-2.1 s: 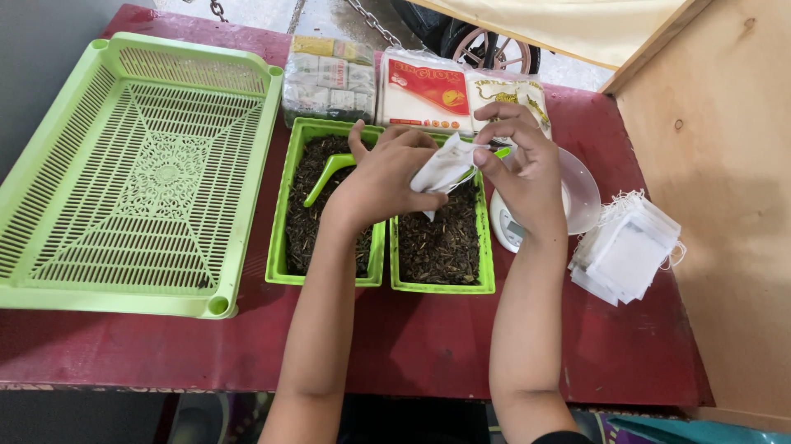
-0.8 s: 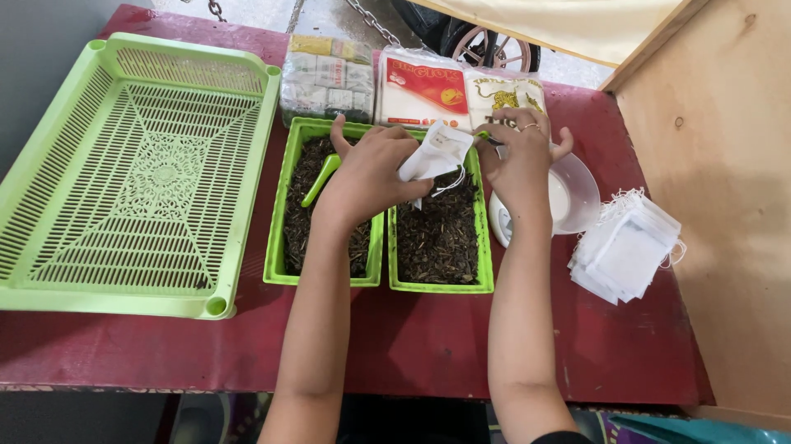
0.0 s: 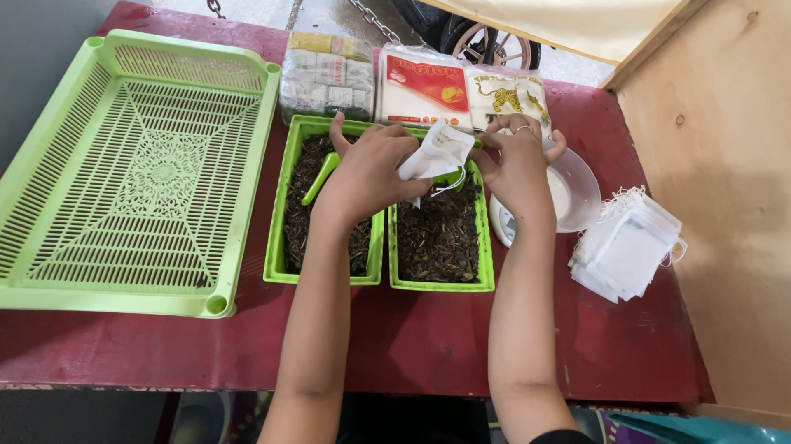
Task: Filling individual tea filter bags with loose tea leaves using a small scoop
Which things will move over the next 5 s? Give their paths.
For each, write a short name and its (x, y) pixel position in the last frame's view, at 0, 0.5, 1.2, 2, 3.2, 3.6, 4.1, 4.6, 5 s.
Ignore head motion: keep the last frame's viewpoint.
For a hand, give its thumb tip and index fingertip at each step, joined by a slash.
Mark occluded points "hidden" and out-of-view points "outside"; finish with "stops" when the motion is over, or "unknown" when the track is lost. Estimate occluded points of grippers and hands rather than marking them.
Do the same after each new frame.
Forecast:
white drawstring tea filter bag: (438, 153) (436, 154) (434, 153) (417, 157) (411, 161) (411, 164) (427, 164) (416, 149) (408, 145)
green plastic scoop: (455, 178) (475, 165) (455, 172) (478, 162) (475, 160) (496, 143) (479, 134) (491, 109) (459, 166)
left hand: (428, 186)/(412, 169) (424, 186)/(412, 167) (423, 185)/(410, 169) (400, 187)/(385, 170) (397, 193)/(377, 178) (398, 195)/(375, 180) (418, 193)/(398, 178) (414, 181)/(393, 167) (408, 177)/(383, 166)
right hand: (470, 152)/(476, 149) (493, 142)/(502, 143) (470, 152)/(473, 152) (504, 136)/(504, 142) (505, 134)/(505, 138) (543, 120)/(540, 121) (518, 119)/(513, 120) (549, 122)/(545, 107) (484, 142)/(491, 141)

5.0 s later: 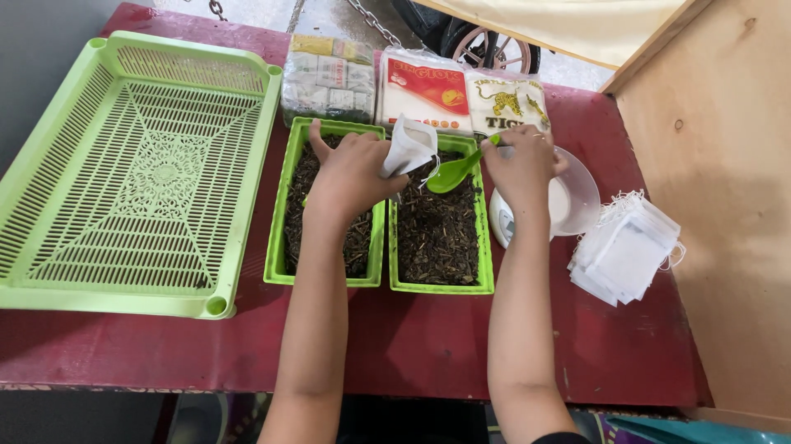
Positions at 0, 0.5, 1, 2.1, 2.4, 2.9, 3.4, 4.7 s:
white drawstring tea filter bag: (409, 147) (418, 132) (446, 136) (460, 112) (462, 121) (448, 128) (443, 153) (446, 137)
left hand: (409, 179)/(385, 168) (416, 164)/(396, 155) (445, 196)/(413, 134) (433, 162)/(431, 144) (437, 166)/(436, 154) (431, 170)/(422, 163) (428, 153)/(429, 136) (425, 116)/(420, 121)
right hand: (486, 144)/(492, 143) (476, 145)/(485, 133) (464, 136)/(468, 142) (453, 158)/(451, 137) (446, 162)/(444, 148) (436, 165)/(449, 159) (446, 153)/(452, 152) (471, 131)/(478, 132)

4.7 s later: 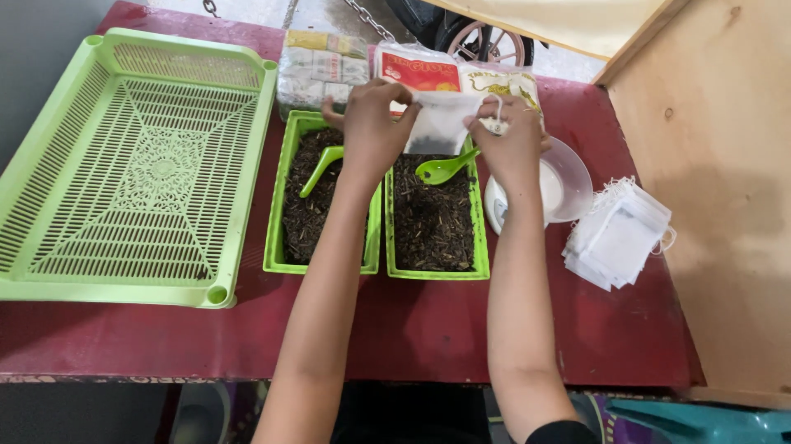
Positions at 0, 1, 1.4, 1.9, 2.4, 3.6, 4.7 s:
white drawstring tea filter bag: (440, 125) (559, 153) (555, 152) (553, 150) (553, 150) (557, 153) (444, 76)
left hand: (419, 104)/(414, 109) (540, 126)/(544, 131) (536, 133)/(538, 129) (519, 127)/(521, 120) (508, 116)/(512, 117) (536, 133)/(542, 125) (411, 55)/(413, 56)
right hand: (464, 119)/(471, 120) (590, 157)/(587, 156) (581, 162)/(582, 157) (598, 169)/(598, 165) (615, 174)/(606, 174) (583, 145)/(577, 143) (481, 65)/(481, 62)

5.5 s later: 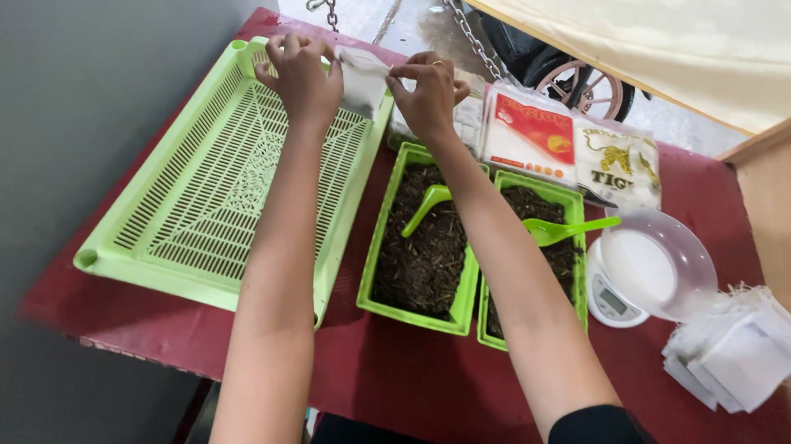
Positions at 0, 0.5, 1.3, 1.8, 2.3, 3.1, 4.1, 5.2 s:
white drawstring tea filter bag: (745, 358) (745, 358) (745, 358) (745, 358) (744, 349) (743, 347) (549, 225) (555, 235)
left hand: (336, 60)/(332, 59) (346, 74)/(340, 61) (426, 104)/(426, 102) (641, 194)/(642, 197) (734, 307)/(742, 294) (760, 304)/(767, 305) (524, 195)/(522, 189) (544, 206)/(537, 202)
right hand: (387, 77)/(388, 72) (387, 84)/(388, 78) (443, 126)/(440, 124) (676, 229)/(664, 224) (771, 347)/(777, 330) (780, 328)/(789, 327) (571, 205)/(573, 197) (550, 210)/(567, 210)

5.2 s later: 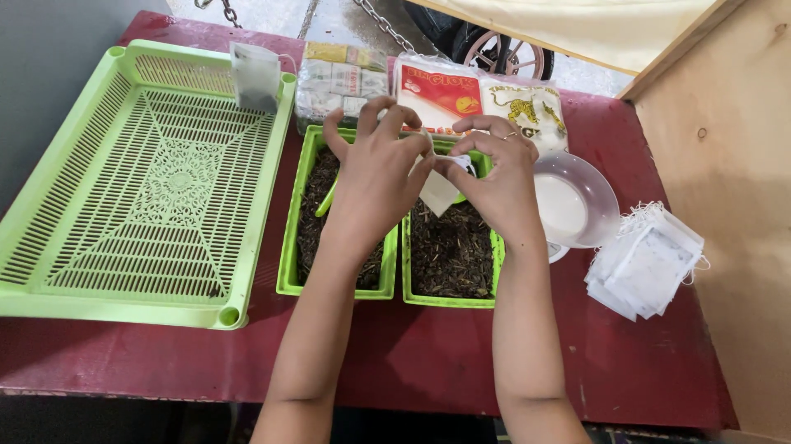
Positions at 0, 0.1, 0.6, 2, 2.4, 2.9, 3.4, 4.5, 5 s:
white drawstring tea filter bag: (441, 186) (435, 192) (433, 183) (428, 175) (422, 175) (429, 179) (428, 190) (434, 173) (437, 164)
left hand: (429, 161)/(422, 159) (425, 162)/(421, 157) (426, 158)/(421, 159) (412, 165)/(403, 163) (398, 165)/(396, 161) (411, 163)/(409, 164) (426, 171)/(421, 164) (427, 179)/(422, 166) (417, 162)/(411, 159)
right hand: (434, 164)/(451, 161) (431, 168)/(442, 162) (433, 169)/(434, 151) (458, 166)/(459, 162) (456, 171)/(456, 164) (427, 179)/(437, 159) (433, 171)/(438, 167) (447, 164)/(449, 162) (443, 162)/(449, 156)

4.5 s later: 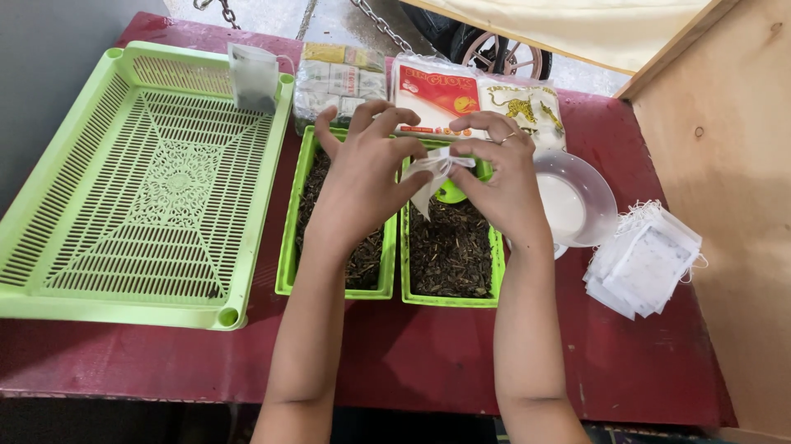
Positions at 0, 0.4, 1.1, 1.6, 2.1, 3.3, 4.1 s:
green plastic scoop: (452, 191) (452, 191) (452, 191) (452, 191) (452, 191) (468, 177) (471, 158)
white drawstring tea filter bag: (431, 173) (435, 163) (434, 166) (424, 162) stops
left hand: (425, 178)/(419, 166) (415, 162)/(409, 159) (452, 206)/(430, 149) (411, 207)/(411, 136) (391, 182)/(409, 145) (390, 186)/(400, 150) (394, 186)/(400, 157)
right hand: (444, 164)/(447, 162) (440, 161)/(446, 155) (451, 159)/(455, 156) (457, 158)/(450, 158) (452, 172)/(446, 132) (485, 159)/(485, 159) (488, 157)/(487, 152)

